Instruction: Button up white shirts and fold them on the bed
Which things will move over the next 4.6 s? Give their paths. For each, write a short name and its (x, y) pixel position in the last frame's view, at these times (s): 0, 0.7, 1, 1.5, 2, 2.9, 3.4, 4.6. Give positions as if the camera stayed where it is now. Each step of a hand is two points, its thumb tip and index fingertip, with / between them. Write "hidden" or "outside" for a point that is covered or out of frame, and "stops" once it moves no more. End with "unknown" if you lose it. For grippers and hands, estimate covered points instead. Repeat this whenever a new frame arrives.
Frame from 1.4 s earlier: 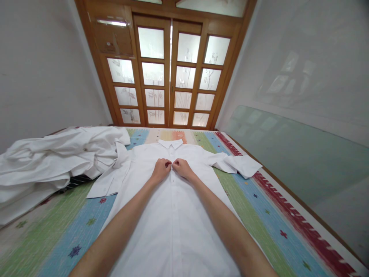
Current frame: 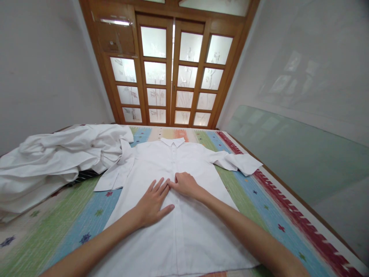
left hand: (172, 207)/(175, 185) (170, 185)/(173, 185) (174, 179)/(176, 180) (175, 179)/(175, 184) (177, 179)/(175, 184) (175, 177)/(173, 185) (177, 179)/(176, 183) (176, 180)/(174, 182)
right hand: (169, 181)/(175, 183) (178, 179)/(178, 183) (181, 180)/(179, 181) (181, 180)/(179, 181) (181, 180)/(178, 181) (179, 178)/(177, 181) (181, 176)/(176, 181) (178, 178)/(178, 181)

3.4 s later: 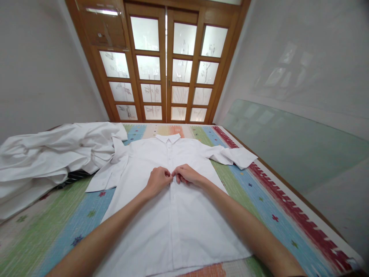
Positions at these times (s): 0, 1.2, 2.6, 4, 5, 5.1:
left hand: (172, 176)/(171, 180) (171, 177)/(170, 179) (169, 177)/(169, 180) (167, 185)/(168, 187) (170, 204)/(171, 206) (170, 202)/(172, 203)
right hand: (177, 173)/(172, 178) (173, 175)/(173, 177) (173, 178)/(173, 182) (179, 187)/(176, 190) (180, 200)/(178, 201) (179, 200)/(178, 201)

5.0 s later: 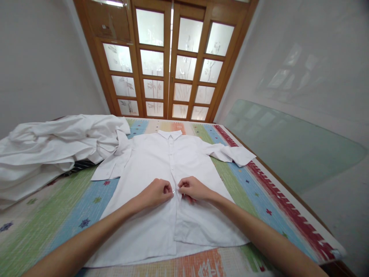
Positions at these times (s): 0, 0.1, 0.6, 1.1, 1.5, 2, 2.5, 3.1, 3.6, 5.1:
left hand: (171, 194)/(172, 197) (171, 193)/(173, 194) (173, 192)/(175, 193) (172, 191)/(171, 195) (172, 191)/(172, 195) (173, 192)/(174, 194) (171, 193)/(173, 194) (177, 191)/(170, 190) (178, 190)/(167, 187) (174, 192)/(173, 195)

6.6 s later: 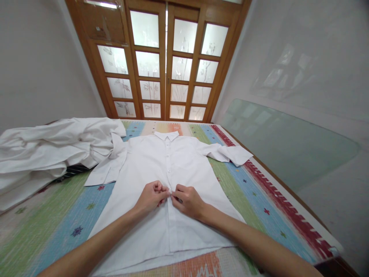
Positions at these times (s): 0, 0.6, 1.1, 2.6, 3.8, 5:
left hand: (172, 193)/(159, 191) (171, 193)/(159, 194) (173, 193)/(170, 188) (167, 191)/(170, 189) (171, 192)/(169, 196) (172, 194)/(172, 198)
right hand: (172, 197)/(174, 203) (174, 192)/(173, 193) (173, 195)/(173, 195) (172, 196)/(174, 201) (173, 192)/(173, 193) (173, 191)/(172, 192)

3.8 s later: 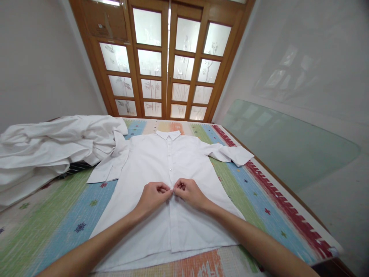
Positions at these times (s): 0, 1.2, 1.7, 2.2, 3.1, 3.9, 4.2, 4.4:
left hand: (173, 191)/(171, 194) (174, 192)/(174, 197) (176, 191)/(174, 197) (175, 188)/(172, 194) (165, 257)/(165, 238) (165, 211)/(164, 216) (165, 188)/(168, 175) (165, 188)/(168, 173)
right hand: (175, 191)/(174, 192) (174, 190)/(174, 191) (175, 190)/(174, 192) (175, 190)/(175, 192) (182, 260)/(183, 234) (176, 238)/(181, 229) (171, 231)/(167, 201) (172, 238)/(165, 206)

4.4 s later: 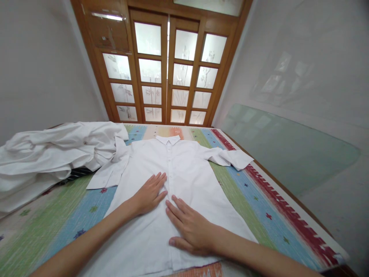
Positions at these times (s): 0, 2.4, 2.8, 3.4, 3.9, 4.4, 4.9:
left hand: (166, 192)/(168, 178) (180, 164)/(175, 153) (177, 162)/(173, 155) (162, 141)/(155, 135) (148, 153)/(142, 144) (142, 155)/(139, 149) (146, 149)/(140, 153)

